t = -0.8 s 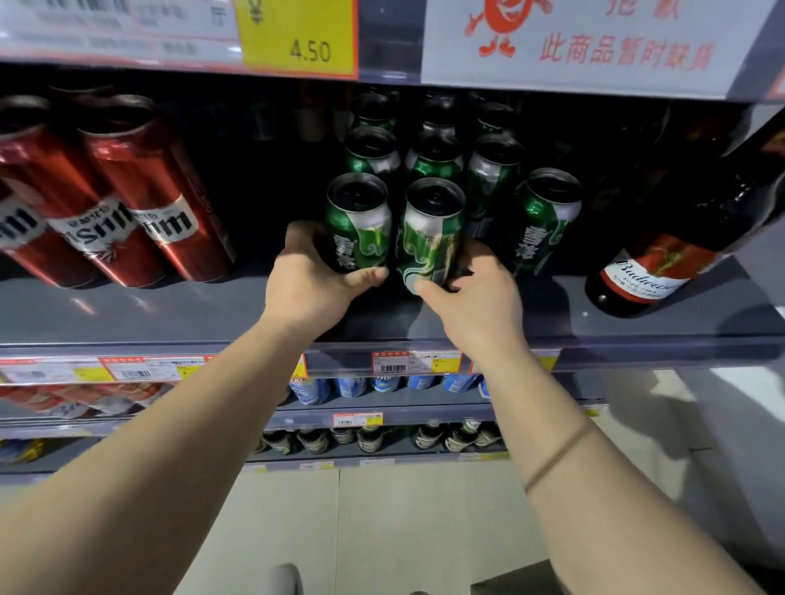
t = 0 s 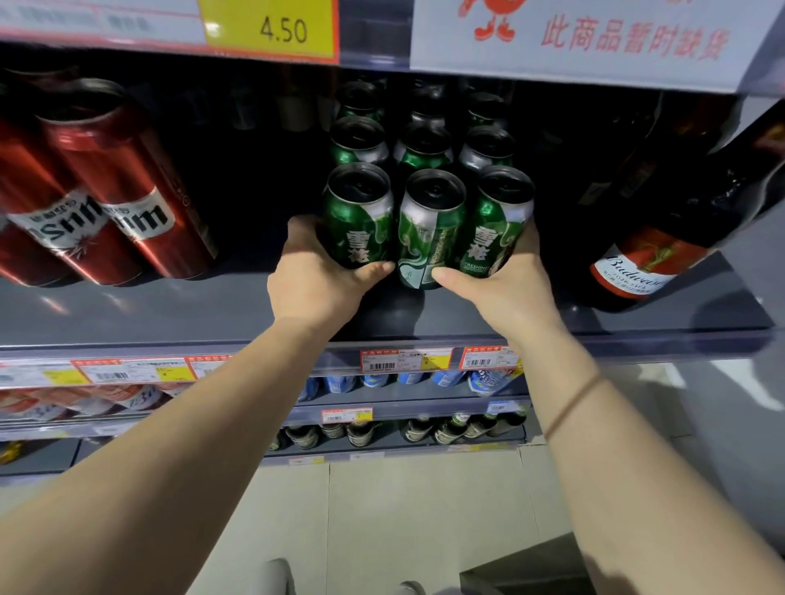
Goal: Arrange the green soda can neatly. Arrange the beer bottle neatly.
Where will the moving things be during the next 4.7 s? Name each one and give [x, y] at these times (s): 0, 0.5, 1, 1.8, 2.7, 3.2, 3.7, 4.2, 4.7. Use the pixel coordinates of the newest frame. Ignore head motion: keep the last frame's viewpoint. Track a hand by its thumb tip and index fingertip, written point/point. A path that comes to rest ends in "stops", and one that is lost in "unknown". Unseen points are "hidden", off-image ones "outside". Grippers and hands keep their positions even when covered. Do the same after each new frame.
green soda can: [494, 222] [496, 221] [491, 226] [480, 250] [490, 223] stops
brown Budweiser beer bottle: [672, 233] [672, 233] [672, 233] [672, 233] [672, 233] [672, 233] [637, 209] [611, 200] [624, 205]
brown Budweiser beer bottle: hidden hidden hidden hidden [773, 200] [773, 200] [698, 203] [686, 205] [687, 211]
left hand: [389, 257]/[325, 224] [371, 270]/[329, 226] [366, 266]/[332, 226] [365, 265]/[332, 224] [366, 266]/[331, 224] [560, 315]/[517, 253] [631, 284]/[570, 241] [597, 265]/[543, 220] [612, 285]/[557, 225]
right hand: [433, 270]/[474, 239] [457, 256]/[499, 244] [465, 227]/[531, 178] [396, 202]/[433, 158] [469, 257]/[489, 238] [682, 290]/[714, 286] [629, 272]/[664, 232] [622, 266]/[658, 225] [626, 270]/[674, 223]

